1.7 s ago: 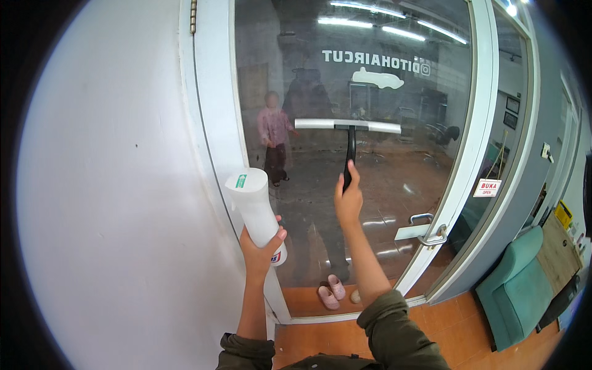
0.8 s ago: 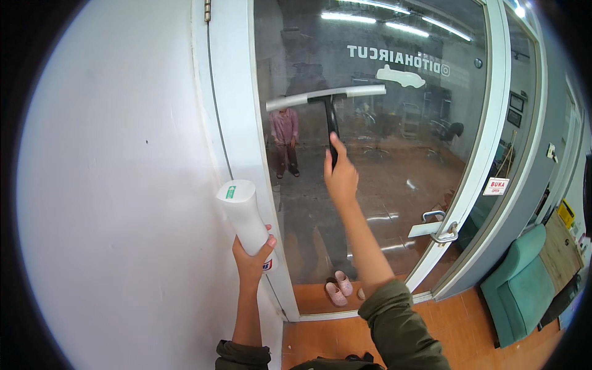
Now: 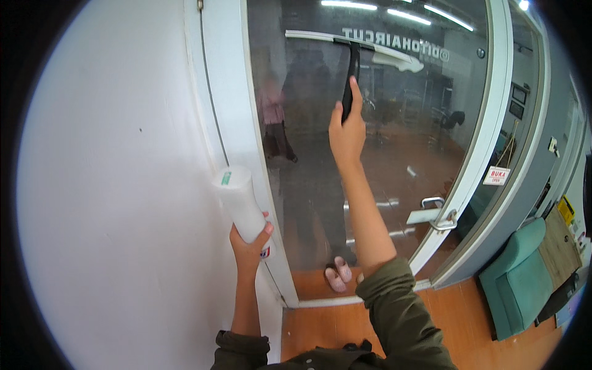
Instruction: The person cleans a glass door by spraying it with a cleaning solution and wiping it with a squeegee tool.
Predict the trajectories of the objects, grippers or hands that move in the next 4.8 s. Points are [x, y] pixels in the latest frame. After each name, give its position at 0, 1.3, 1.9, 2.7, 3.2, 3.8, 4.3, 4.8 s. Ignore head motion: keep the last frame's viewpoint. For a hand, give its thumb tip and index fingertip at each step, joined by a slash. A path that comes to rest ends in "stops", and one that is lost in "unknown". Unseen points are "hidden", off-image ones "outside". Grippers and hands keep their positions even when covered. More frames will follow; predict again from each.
white spray bottle: [243, 211] [235, 224] [247, 219] [305, 201] [359, 193] [401, 203] [411, 214] [411, 223]
black-handled squeegee: [354, 60] [325, 148] [371, 61] [380, 195] [439, 110] [470, 94] [445, 126] [447, 153]
left hand: [269, 225]/[256, 213] [263, 239]/[250, 226] [274, 235]/[262, 221] [331, 218]/[315, 202] [382, 209]/[366, 195] [420, 220]/[406, 206] [429, 228]/[416, 215] [429, 236]/[414, 223]
right hand: [340, 108]/[353, 84] [320, 184]/[325, 167] [356, 105]/[373, 82] [375, 224]/[384, 212] [430, 142]/[441, 128] [462, 129]/[472, 113] [438, 157]/[448, 143] [438, 187]/[450, 174]

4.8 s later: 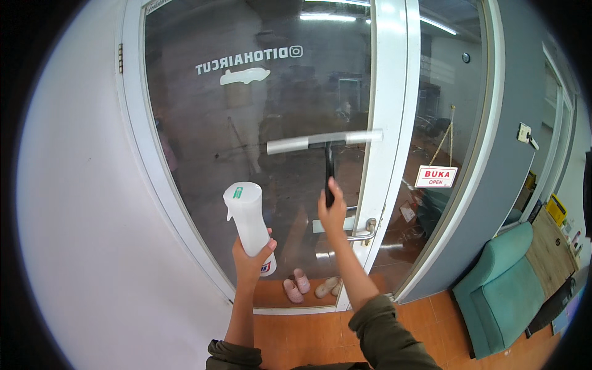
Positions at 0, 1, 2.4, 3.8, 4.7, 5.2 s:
white spray bottle: [251, 228] [278, 261] [253, 329] [266, 309] [257, 301] [286, 310]
black-handled squeegee: [329, 155] [294, 222] [209, 303] [227, 298] [222, 299] [226, 304]
left hand: [273, 242]/[261, 228] [294, 282]/[287, 254] [238, 335]/[232, 316] [240, 314]/[236, 305] [235, 315]/[231, 307] [240, 320]/[236, 312]
right hand: [322, 194]/[332, 178] [304, 260]/[310, 246] [242, 329]/[251, 312] [257, 306]/[263, 297] [246, 299]/[250, 291] [274, 305]/[284, 299]

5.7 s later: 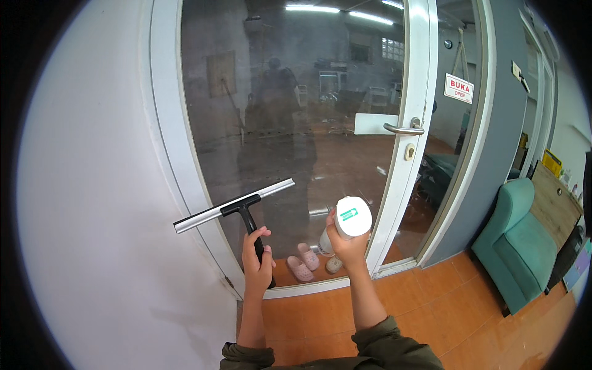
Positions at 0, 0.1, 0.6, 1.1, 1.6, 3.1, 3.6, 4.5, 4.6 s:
white spray bottle: [346, 225] [340, 226] [328, 218] [365, 214] [381, 226] [363, 209] [353, 233] [252, 194] [247, 193]
black-handled squeegee: [247, 217] [247, 216] [241, 216] [251, 218] [257, 221] [246, 211] [247, 214] [191, 215] [188, 215]
left hand: [264, 248]/[262, 228] [264, 247]/[262, 227] [261, 247]/[258, 227] [267, 251]/[267, 231] [270, 258]/[271, 236] [259, 246]/[260, 226] [260, 249]/[261, 229] [204, 242]/[192, 220] [199, 242]/[188, 221]
right hand: [327, 221]/[336, 210] [321, 225]/[328, 215] [309, 209]/[322, 197] [355, 195]/[360, 195] [365, 211]/[376, 207] [349, 197]/[361, 194] [341, 223]/[349, 221] [246, 184]/[251, 178] [234, 183]/[242, 178]

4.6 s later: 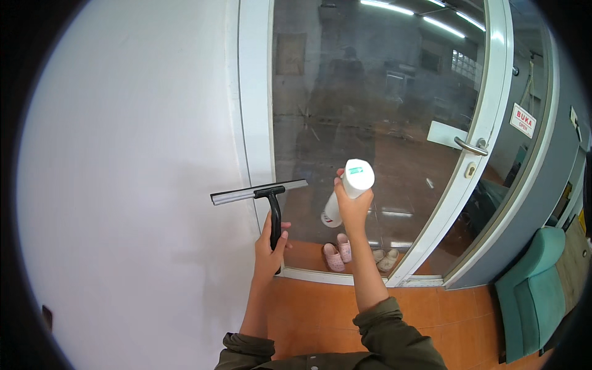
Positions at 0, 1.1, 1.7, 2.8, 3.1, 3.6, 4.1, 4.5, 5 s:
white spray bottle: [349, 191] [370, 193] [405, 196] [433, 244] [438, 245] [412, 241] [330, 240] [291, 240] [266, 204]
black-handled squeegee: [274, 203] [282, 194] [290, 194] [348, 205] [352, 208] [348, 205] [323, 201] [281, 201] [317, 125]
left hand: [284, 234]/[272, 209] [290, 223]/[281, 199] [298, 224]/[289, 200] [351, 237]/[347, 211] [354, 238]/[352, 213] [357, 242]/[365, 237] [334, 267]/[334, 231] [294, 261]/[300, 225] [282, 220]/[283, 198]
right hand: [336, 179]/[344, 175] [355, 179]/[366, 175] [391, 183]/[399, 180] [430, 228]/[434, 230] [433, 232]/[438, 233] [403, 228]/[408, 222] [340, 235]/[345, 214] [287, 242]/[287, 231] [308, 170]/[323, 152]

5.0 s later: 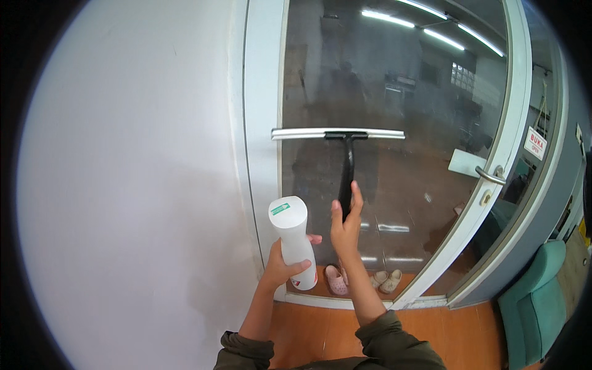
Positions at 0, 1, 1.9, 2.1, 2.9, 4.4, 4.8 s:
white spray bottle: [294, 242] [275, 213] [265, 227] [267, 226] [316, 236] [411, 221] [411, 215]
black-handled squeegee: [349, 153] [350, 80] [346, 203] [395, 124] [373, 225] [471, 156] [476, 111]
left hand: [313, 262]/[312, 235] [289, 225]/[286, 208] [279, 240]/[277, 223] [279, 239]/[276, 221] [329, 248]/[323, 229] [426, 235]/[414, 215] [426, 230]/[415, 208]
right hand: [338, 203]/[353, 183] [336, 121]/[349, 98] [333, 234]/[346, 221] [376, 165]/[392, 148] [366, 255]/[376, 241] [458, 190]/[472, 175] [467, 145]/[481, 127]

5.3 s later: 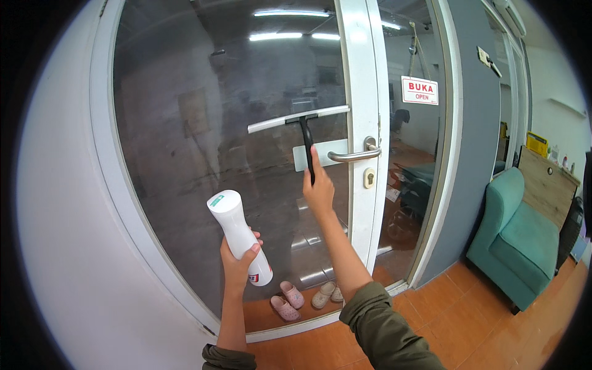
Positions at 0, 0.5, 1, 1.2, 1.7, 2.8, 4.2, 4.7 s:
white spray bottle: [240, 236] [253, 249] [237, 260] [231, 262] [243, 265] [189, 264] [150, 285] [154, 283]
black-handled squeegee: [306, 132] [316, 243] [306, 169] [309, 158] [316, 254] [289, 221] [191, 187] [206, 221]
left hand: [257, 245]/[247, 228] [271, 257]/[261, 240] [254, 268]/[243, 252] [248, 269]/[237, 254] [258, 273]/[248, 259] [204, 272]/[196, 256] [159, 291]/[154, 280] [162, 291]/[158, 280]
right hand: [308, 171]/[315, 147] [319, 271]/[325, 254] [305, 208]/[314, 185] [308, 198]/[317, 174] [317, 281]/[322, 265] [287, 250]/[296, 236] [192, 224]/[197, 206] [207, 253]/[210, 240]

